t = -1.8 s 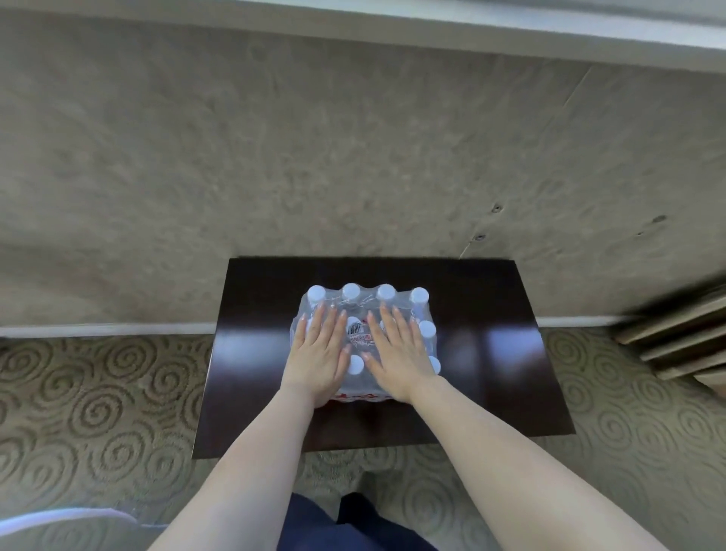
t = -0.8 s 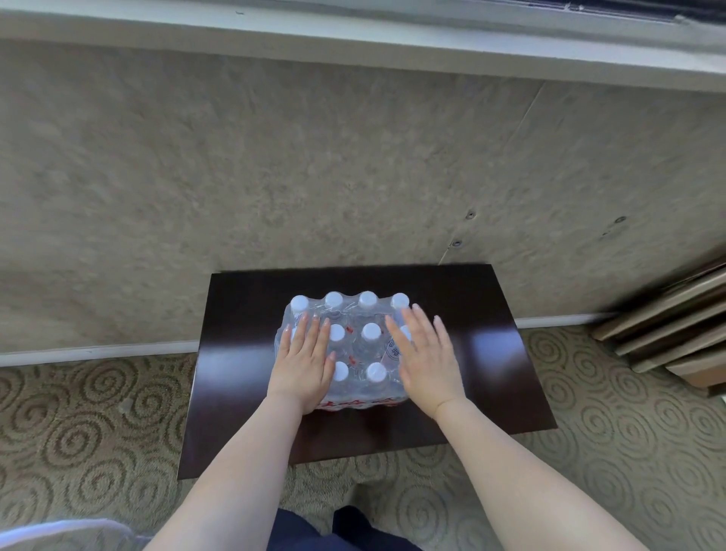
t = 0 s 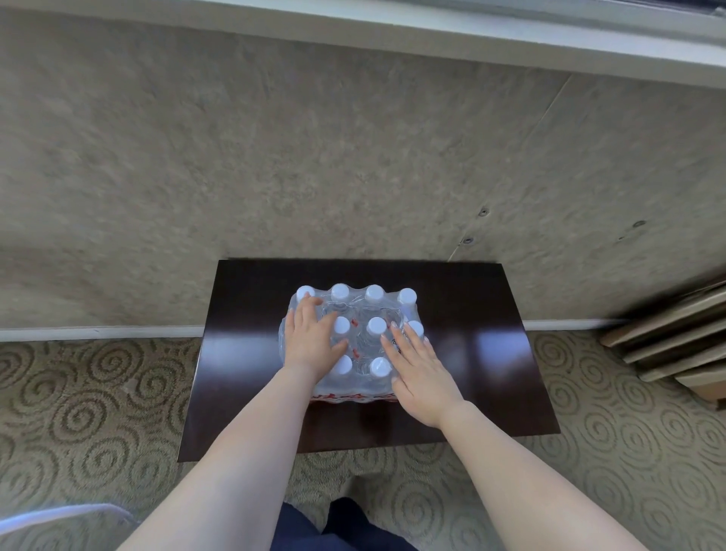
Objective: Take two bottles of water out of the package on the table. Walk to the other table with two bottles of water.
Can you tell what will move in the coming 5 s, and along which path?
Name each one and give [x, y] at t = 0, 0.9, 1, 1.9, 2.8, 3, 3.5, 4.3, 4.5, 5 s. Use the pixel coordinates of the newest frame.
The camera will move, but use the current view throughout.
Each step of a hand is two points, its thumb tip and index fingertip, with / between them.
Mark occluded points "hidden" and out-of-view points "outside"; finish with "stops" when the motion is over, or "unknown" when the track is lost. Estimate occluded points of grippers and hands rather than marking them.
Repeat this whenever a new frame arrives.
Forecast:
clear water bottle with white cap: [343, 331] [341, 319] [338, 313] [343, 299] [323, 285] [274, 276] outside hidden hidden hidden
clear water bottle with white cap: [375, 332] [375, 332] [375, 332] [374, 330] [385, 290] [346, 279] outside hidden hidden hidden
left hand: [346, 335]/[338, 317] [352, 303]/[341, 286] [349, 286]/[340, 273] [354, 255]/[350, 248] [315, 217]/[314, 215] [256, 190]/[258, 194] outside unknown
right hand: [397, 372]/[386, 330] [394, 381]/[385, 335] [394, 380]/[384, 335] [382, 332]/[369, 307] [379, 227]/[384, 226] [336, 197]/[342, 204] outside unknown

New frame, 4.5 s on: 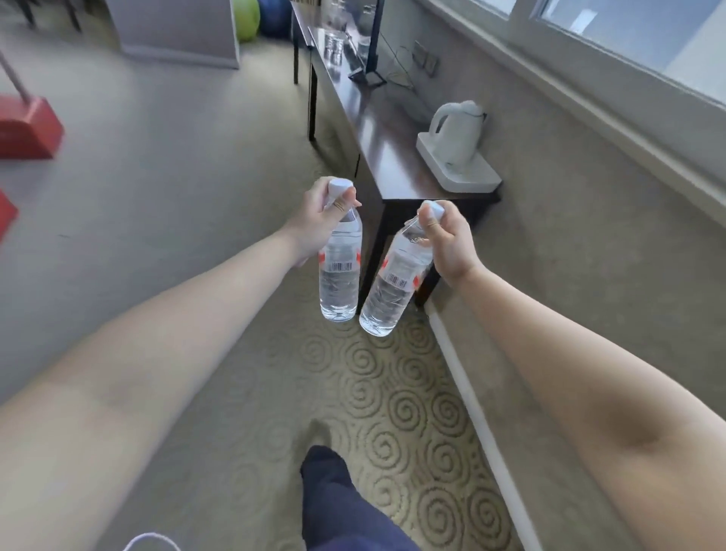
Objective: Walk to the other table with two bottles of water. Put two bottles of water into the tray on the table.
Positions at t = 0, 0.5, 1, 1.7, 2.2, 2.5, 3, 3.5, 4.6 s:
clear water bottle with white cap: [339, 253] [278, 159] [242, 94] [320, 67] [391, 67] [411, 80] [422, 107] [421, 107] [419, 115]
clear water bottle with white cap: [399, 273] [319, 161] [273, 98] [340, 81] [399, 79] [418, 90] [426, 118] [423, 103] [426, 124]
left hand: [357, 187]/[352, 191] [282, 110]/[282, 114] [252, 57]/[253, 61] [335, 38]/[339, 48] [410, 45]/[411, 47] [430, 65]/[434, 69] [437, 99]/[442, 103] [433, 101]/[437, 107] [411, 118]/[435, 105]
right hand: [418, 206]/[418, 216] [322, 111]/[324, 123] [279, 57]/[285, 72] [356, 53]/[359, 63] [420, 58]/[421, 66] [440, 73]/[441, 82] [439, 111]/[446, 117] [434, 85]/[442, 113] [417, 126]/[443, 125]

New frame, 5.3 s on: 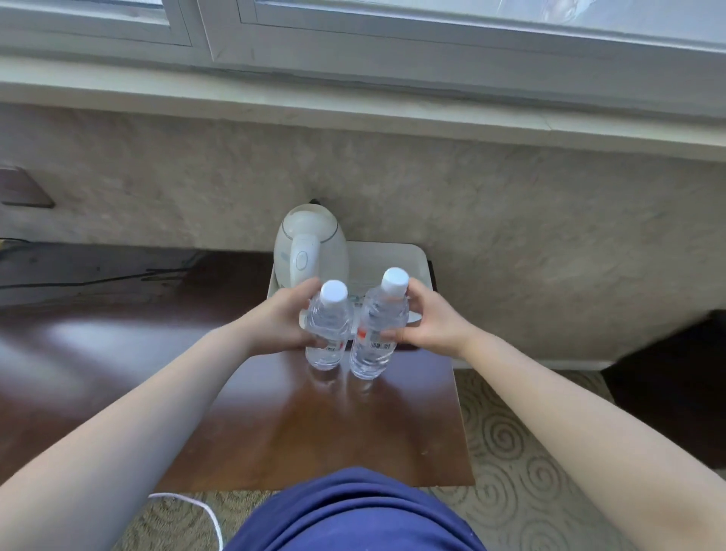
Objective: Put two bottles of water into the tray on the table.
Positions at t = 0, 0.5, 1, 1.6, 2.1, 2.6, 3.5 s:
clear water bottle with white cap: [328, 326] [378, 235] [379, 231] [377, 231] [374, 233] [372, 224] [370, 222]
clear water bottle with white cap: [379, 326] [432, 241] [413, 233] [409, 231] [408, 231] [401, 225] [399, 218]
left hand: [327, 344]/[329, 303] [382, 254]/[378, 215] [383, 245]/[375, 209] [391, 215]/[365, 202] [381, 210]/[376, 202] [363, 203]/[378, 194] [355, 203]/[378, 190]
right hand: [379, 334]/[382, 291] [427, 253]/[435, 217] [404, 242]/[417, 214] [411, 238]/[404, 209] [407, 231]/[409, 215] [388, 224]/[400, 210] [386, 219]/[410, 208]

